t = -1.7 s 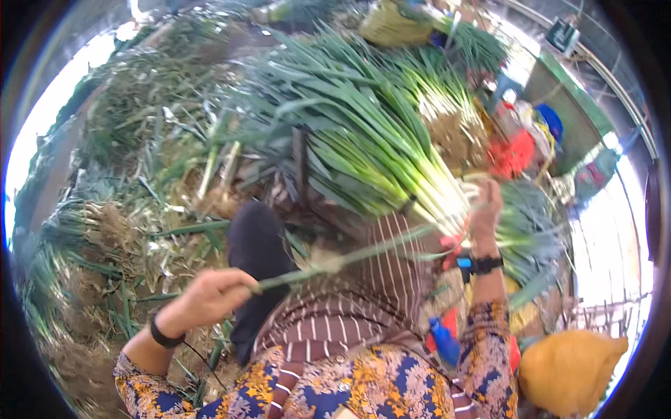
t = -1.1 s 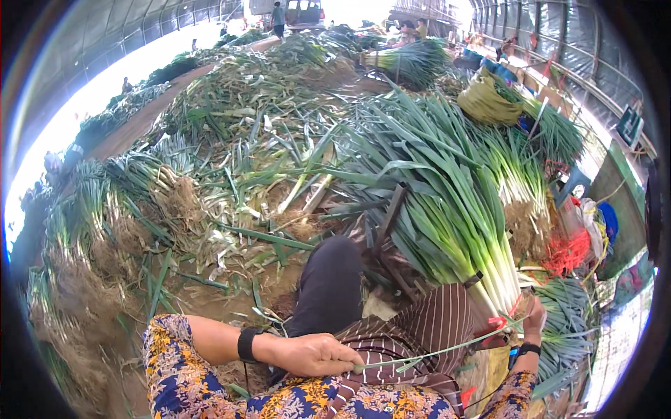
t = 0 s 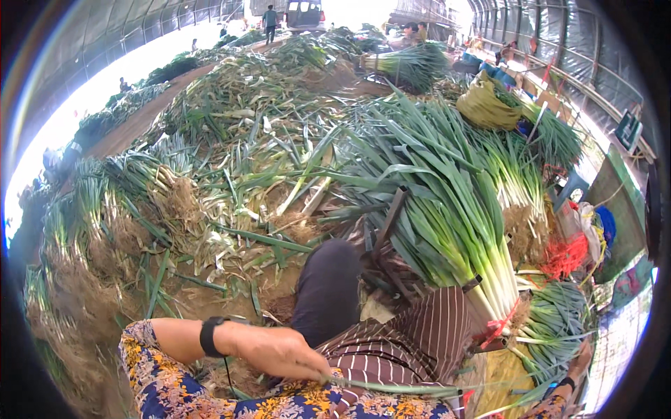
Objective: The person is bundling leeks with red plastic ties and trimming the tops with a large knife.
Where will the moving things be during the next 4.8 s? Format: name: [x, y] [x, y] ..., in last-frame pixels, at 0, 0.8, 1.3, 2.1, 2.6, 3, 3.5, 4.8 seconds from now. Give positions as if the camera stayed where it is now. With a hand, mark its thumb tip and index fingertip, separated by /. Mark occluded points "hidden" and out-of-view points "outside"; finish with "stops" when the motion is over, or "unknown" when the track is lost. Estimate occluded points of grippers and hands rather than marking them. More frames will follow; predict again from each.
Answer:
long green leaf strip: [430, 391] [362, 376] [385, 309] [428, 308] [403, 253] [413, 226] hidden hidden
left hand: [317, 381]/[335, 378] [228, 244]/[213, 254] [203, 210]/[196, 216] [416, 306]/[416, 302] [355, 239]/[363, 236] [398, 227]/[395, 235] [349, 261]/[347, 258] [383, 287]/[384, 285]
right hand: [585, 343]/[584, 344] [589, 377]/[586, 379] [590, 330]/[587, 330] [444, 314]/[445, 307] [454, 267]/[450, 272] [432, 230]/[438, 227] [519, 199]/[521, 202] [469, 220]/[467, 222]

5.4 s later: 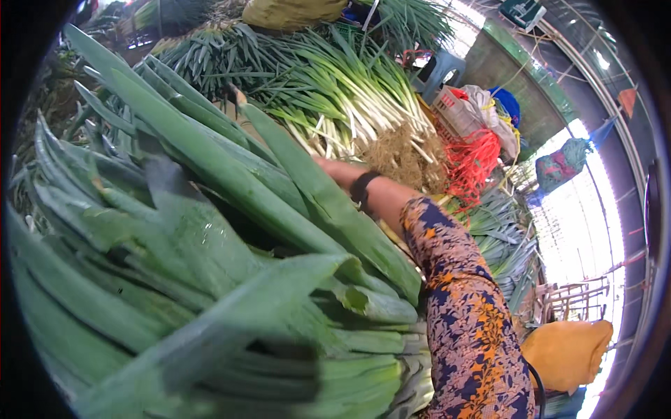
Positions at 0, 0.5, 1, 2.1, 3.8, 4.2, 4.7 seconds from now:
long green leaf strip: hidden [326, 145] [332, 175] [291, 257] [261, 260] [232, 286] [232, 269]
left hand: [252, 347]/[249, 336] [248, 382]/[247, 367] [224, 411]/[227, 410] outside [236, 293]/[234, 305] [236, 332]/[236, 340] [238, 268]/[236, 277]
right hand: [298, 173]/[293, 174] [347, 117]/[336, 118] [339, 136]/[323, 136] [319, 171]/[299, 171] [313, 197]/[304, 188] [270, 303]/[268, 296] [273, 324]/[264, 314]

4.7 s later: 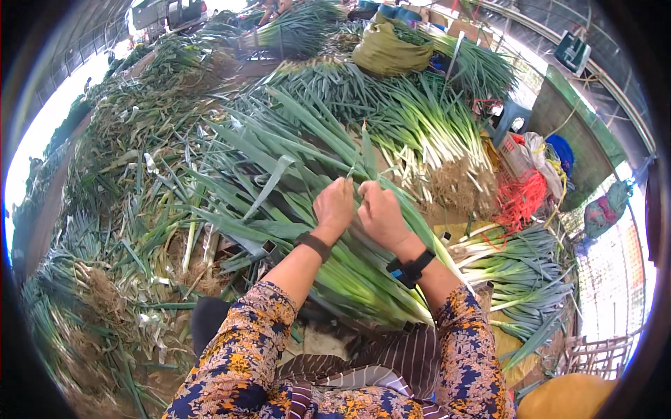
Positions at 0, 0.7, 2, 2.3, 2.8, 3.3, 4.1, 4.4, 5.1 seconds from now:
long green leaf strip: [350, 176] [368, 180] hidden hidden hidden [367, 186] [365, 198] stops
left hand: [351, 181]/[346, 189] [363, 193]/[352, 199] [369, 190]/[362, 195] [362, 192]/[357, 189] [351, 149]/[362, 171] [356, 199]/[353, 210] [374, 215]/[362, 223] stops
right hand: [360, 203]/[359, 193] [354, 208]/[356, 203] [371, 168]/[371, 177] [371, 168]/[371, 177] [367, 173]/[366, 180] [374, 171]/[371, 180] [370, 186]/[373, 191] [366, 180]/[374, 183] [376, 184]/[381, 175]

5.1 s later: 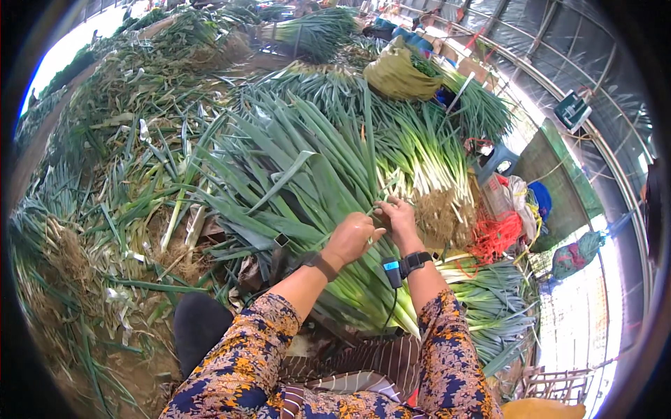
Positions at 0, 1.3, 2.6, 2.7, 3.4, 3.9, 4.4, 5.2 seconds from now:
large leek bundle with red tie: [325, 212] [325, 212] [325, 212] [325, 212] [316, 214] [336, 209] [322, 212] [306, 209]
long green leaf strip: [372, 215] [368, 208] [360, 210] [361, 212] [352, 225] [352, 219] [343, 239] [348, 236]
left hand: [383, 231]/[368, 234] [366, 220]/[363, 226] [357, 218]/[351, 230] [355, 217]/[348, 232] [356, 231]/[351, 243] [336, 228]/[334, 254] [317, 229]/[321, 240] [332, 235]/[332, 245]
right hand: [382, 199]/[386, 192] [381, 183]/[382, 187] [385, 182]/[379, 188] [389, 181]/[385, 193] [381, 177]/[378, 188] [359, 180]/[365, 193] [351, 201]/[355, 213] [353, 211]/[359, 219]

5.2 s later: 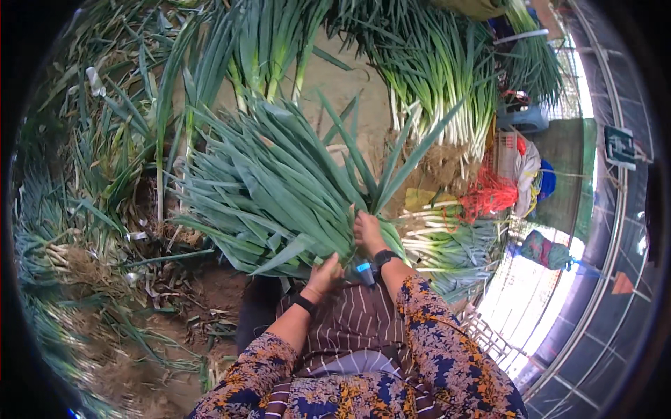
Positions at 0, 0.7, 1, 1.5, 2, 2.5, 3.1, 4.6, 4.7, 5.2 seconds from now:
large leek bundle with red tie: [309, 209] [318, 205] [314, 219] [310, 218] [318, 219] [318, 222] [318, 212] [322, 221] stops
long green leaf strip: [349, 249] [353, 249] [353, 266] [354, 262] [356, 261] [352, 256] [358, 222] [356, 235] [359, 234] [364, 234]
left hand: [334, 250]/[333, 264] [341, 266]/[336, 280] [352, 295]/[341, 301] [355, 288]/[341, 295] [359, 293]/[346, 296] [314, 255]/[312, 270] [397, 245]/[380, 242] [333, 256]/[340, 255] [335, 256]/[342, 254] [340, 257]/[345, 255]
right hand: [358, 207]/[363, 222] [384, 219]/[381, 233] [388, 230]/[385, 245] [393, 214]/[388, 220] [389, 187]/[381, 193] [395, 224]/[393, 238] [329, 249]/[329, 247] [352, 245]/[352, 246] [354, 245]/[353, 246] [357, 241]/[358, 244]

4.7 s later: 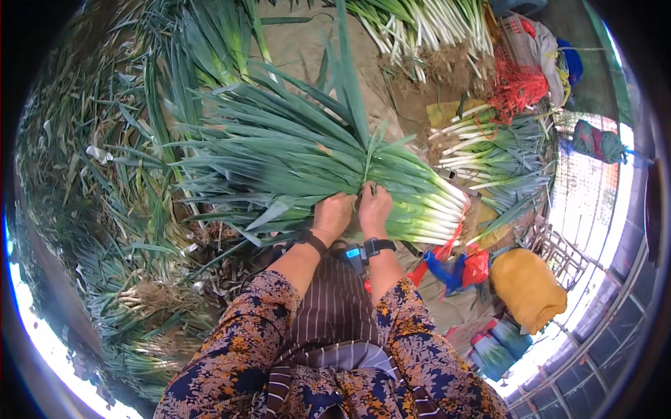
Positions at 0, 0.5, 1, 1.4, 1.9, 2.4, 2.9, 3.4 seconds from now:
long green leaf strip: [367, 170] [374, 168] [366, 176] [365, 175] [362, 183] [357, 183] [359, 178] [348, 185]
left hand: [348, 200]/[355, 196] [356, 199]/[360, 196] [353, 198]/[359, 195] [352, 197]/[357, 196] [351, 198]/[357, 197] [352, 194]/[353, 187] [355, 183]/[351, 177] [335, 218]/[336, 201]
right hand: [365, 183]/[367, 184] [370, 177]/[374, 180] [365, 173]/[366, 178] [365, 175]/[367, 182] [362, 194]/[366, 193] [364, 192]/[362, 192] [359, 194]/[358, 193] [522, 363]/[503, 354]

